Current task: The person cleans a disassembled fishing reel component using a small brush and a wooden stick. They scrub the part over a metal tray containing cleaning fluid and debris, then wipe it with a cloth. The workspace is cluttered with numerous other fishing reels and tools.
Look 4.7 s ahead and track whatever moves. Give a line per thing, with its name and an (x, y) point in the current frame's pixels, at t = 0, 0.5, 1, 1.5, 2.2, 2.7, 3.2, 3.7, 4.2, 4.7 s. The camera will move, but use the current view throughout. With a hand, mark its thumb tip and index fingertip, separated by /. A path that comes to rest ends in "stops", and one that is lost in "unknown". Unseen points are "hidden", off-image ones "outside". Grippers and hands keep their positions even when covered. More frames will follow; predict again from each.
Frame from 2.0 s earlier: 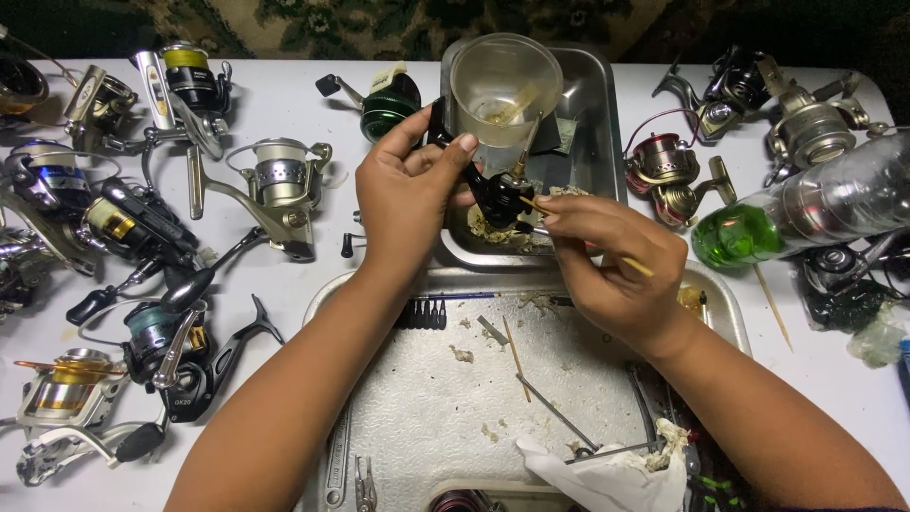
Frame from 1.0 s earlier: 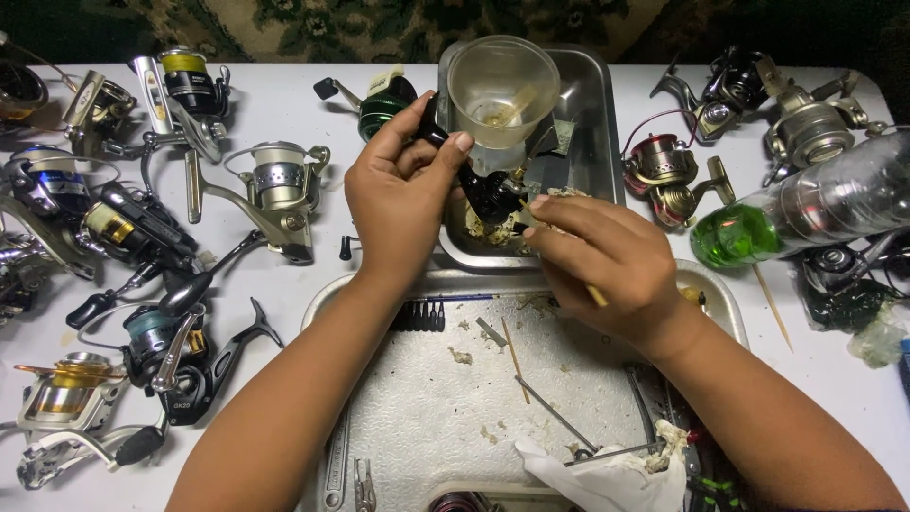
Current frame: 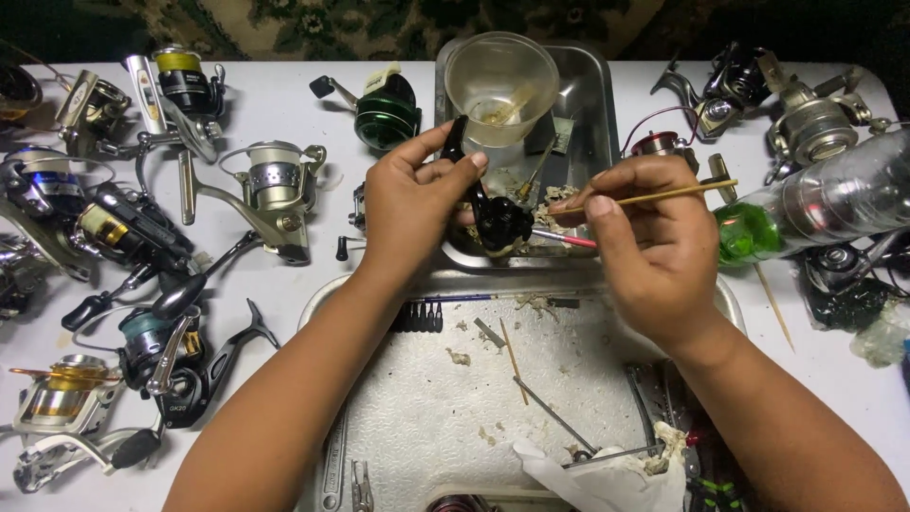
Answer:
black fishing reel body: (495, 216) (497, 214) (498, 219) (497, 208) (496, 206) (496, 197) stops
thin wooden stick: (640, 198) (622, 191) (592, 192) (622, 216) (590, 263) (598, 244) (607, 209) (613, 196) (599, 193) (603, 187)
left hand: (481, 159)/(451, 121) (477, 159)/(448, 128) (480, 157)/(454, 117) (473, 152)/(442, 113) (470, 146)/(445, 109) (462, 148)/(435, 102) (467, 145)/(434, 100) (456, 142)/(425, 99) (476, 150)/(442, 101) (462, 144)/(430, 102)
right hand: (596, 203)/(600, 188) (582, 200)/(597, 187) (563, 205)/(570, 193) (579, 217)/(597, 216) (539, 241)/(558, 253) (550, 223)/(559, 233) (572, 211)/(581, 212) (581, 199)/(594, 193) (560, 201)/(573, 193) (572, 190)/(587, 181)

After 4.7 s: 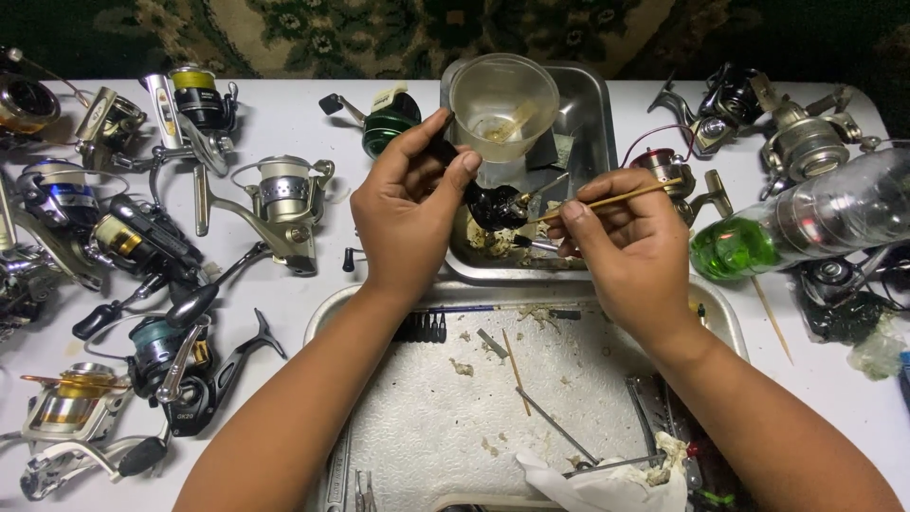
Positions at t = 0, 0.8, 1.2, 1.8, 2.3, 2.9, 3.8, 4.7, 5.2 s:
black fishing reel body: (496, 206) (495, 206) (493, 205) (492, 205) (476, 197) (473, 209) (472, 208) (483, 209) (494, 220)
thin wooden stick: (603, 202) (588, 236) (578, 240) (575, 241) (609, 183) (606, 219) (600, 214) (625, 222) (600, 239)
left hand: (467, 160)/(437, 119) (476, 161)/(447, 117) (476, 162)/(446, 117) (479, 162)/(449, 118) (461, 153)/(429, 109) (459, 163)/(438, 121) (460, 158)/(437, 120) (462, 156)/(444, 111) (477, 165)/(461, 122)
right hand: (573, 204)/(587, 195) (542, 233)/(554, 228) (540, 228)/(547, 230) (541, 234)/(548, 235) (564, 203)/(573, 199) (571, 233)/(573, 218) (577, 218)/(576, 210) (583, 231)/(591, 222) (558, 249)/(560, 237)

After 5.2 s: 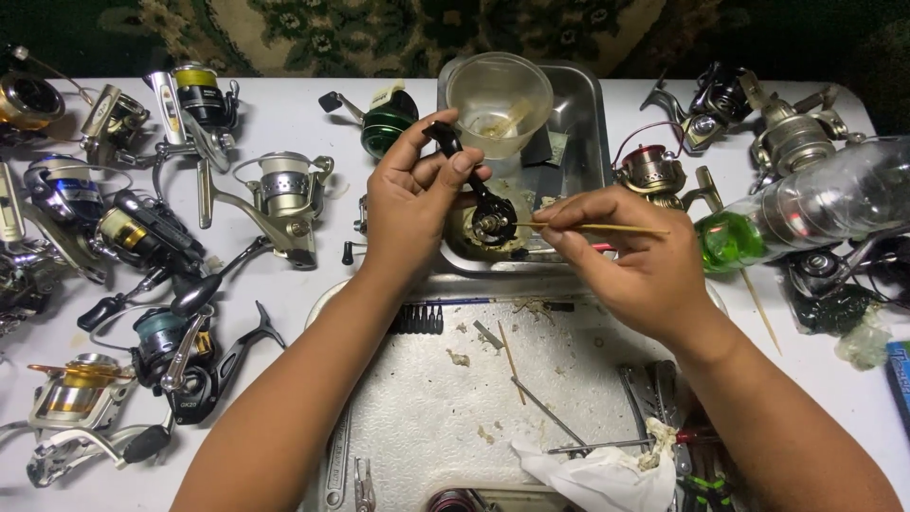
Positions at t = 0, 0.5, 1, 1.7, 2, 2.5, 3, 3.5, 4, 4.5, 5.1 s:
black fishing reel body: (488, 212) (496, 219) (499, 222) (504, 227) (508, 223) (496, 205) (489, 201) (490, 202) (482, 176) (509, 200) (494, 188)
thin wooden stick: (589, 228) (599, 219) (593, 197) (589, 196) (586, 191) (603, 217) (582, 237) (610, 215) (585, 308) (567, 375) (567, 375)
left hand: (471, 157)/(456, 116) (479, 166)/(467, 127) (481, 167)/(467, 127) (486, 174)/(462, 142) (486, 171)/(470, 138) (466, 156)/(430, 126) (461, 153)/(436, 119) (465, 153)/(440, 116) (453, 126)/(429, 86) (492, 133)/(472, 82) (472, 132)/(448, 100)
right hand: (549, 238)/(551, 226) (551, 229)/(553, 222) (552, 217)/(564, 205) (567, 206)/(576, 193) (568, 197)/(579, 189) (560, 229)/(566, 222) (537, 227)/(538, 235) (548, 222)/(557, 218) (576, 315)/(566, 283) (657, 290)/(613, 285) (591, 267)/(581, 247)

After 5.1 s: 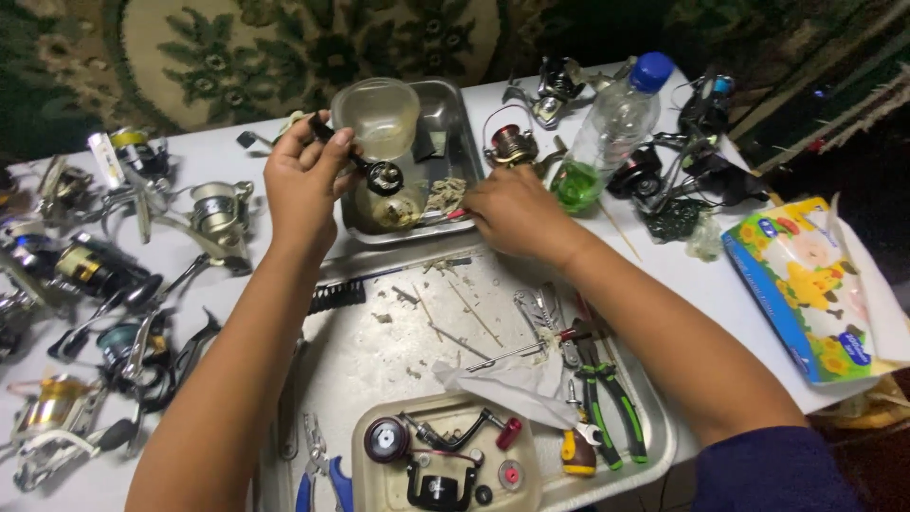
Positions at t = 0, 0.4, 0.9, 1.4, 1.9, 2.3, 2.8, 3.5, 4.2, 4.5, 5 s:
black fishing reel body: (378, 175) (420, 149) (401, 167) (375, 193) (384, 203) (387, 220) (394, 235) (385, 225) (383, 219) stops
left hand: (345, 133)/(326, 115) (393, 104)/(380, 88) (372, 123)/(351, 106) (328, 161)/(312, 153) (363, 192)/(323, 141) (373, 202)/(345, 149) (381, 215)/(364, 163) (372, 207)/(350, 159) (367, 202)/(340, 157) stops
right hand: (475, 224)/(467, 212) (689, 165)/(653, 156) (493, 191)/(481, 179) (379, 220)/(379, 171) (380, 225)/(390, 187) (403, 247)/(386, 197) (419, 233)/(383, 237) (399, 239)/(401, 228) (395, 240)/(407, 226) (400, 234)/(408, 227) (401, 229)/(408, 222)

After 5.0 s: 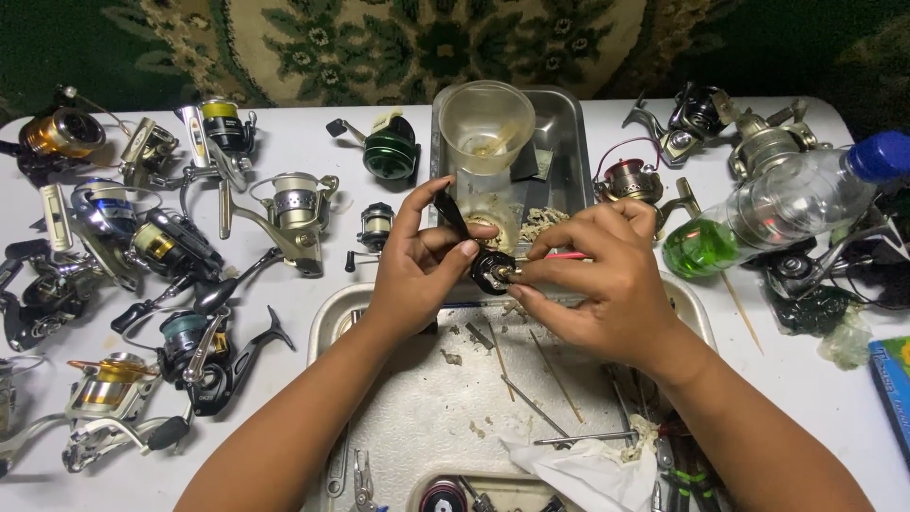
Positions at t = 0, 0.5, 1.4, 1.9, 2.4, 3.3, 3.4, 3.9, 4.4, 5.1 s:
black fishing reel body: (489, 267) (488, 266) (483, 244) (487, 244) (491, 252) (493, 254) (495, 255) (495, 268) (497, 261) (479, 244)
small metal bearing: hidden hidden hidden hidden hidden hidden hidden hidden (541, 258) (608, 223)
left hand: (474, 246)/(450, 183) (474, 245)/(445, 181) (463, 236)/(425, 196) (462, 232)/(422, 196) (467, 240)/(420, 191) (472, 243)/(431, 190) (476, 242)/(433, 189) (501, 270)/(500, 251) (489, 263)/(493, 241) (468, 240)/(442, 198)
right hand: (511, 290)/(521, 283) (511, 282)/(520, 277) (501, 270)/(510, 274) (510, 261)/(521, 252) (514, 262)/(517, 256) (528, 265)/(524, 246) (523, 269)/(519, 243) (528, 268)/(532, 233) (541, 264)/(545, 243) (622, 220)/(609, 216)

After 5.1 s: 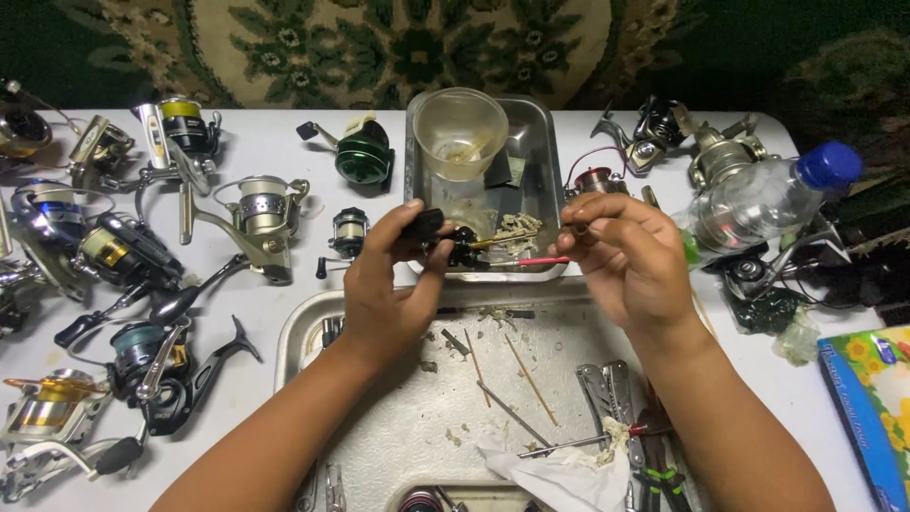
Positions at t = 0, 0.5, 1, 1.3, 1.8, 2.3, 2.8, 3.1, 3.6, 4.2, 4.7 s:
black fishing reel body: (455, 247) (450, 242) (406, 333) (363, 401) (368, 411) (359, 394) stops
small red-handled brush: (530, 262) (530, 262) (530, 262) (530, 262) (530, 262) (530, 262) (530, 262) (530, 262) (530, 262) (533, 263) (568, 170)
small metal bearing: (580, 228) (566, 222) (555, 223) (525, 292) (488, 310) (492, 297) (518, 275) (514, 274) (455, 229) (430, 153) (442, 148)
left hand: (444, 245)/(417, 202) (429, 231)/(388, 179) (393, 315)/(372, 257) (358, 378)/(348, 317) (361, 389)/(359, 322) (361, 358)/(349, 305) (489, 253)/(515, 236) (512, 292)/(520, 257) (456, 240)/(462, 216) (429, 163)/(432, 145) (440, 164)/(448, 150)
right hand: (594, 224)/(581, 220) (584, 225)/(569, 206) (565, 228)/(564, 198) (530, 297)/(520, 271) (494, 322)/(475, 292) (497, 306)/(480, 278) (531, 279)/(519, 246) (523, 282)/(509, 233) (517, 232)/(506, 206) (555, 267)/(551, 254) (577, 188)/(571, 172)

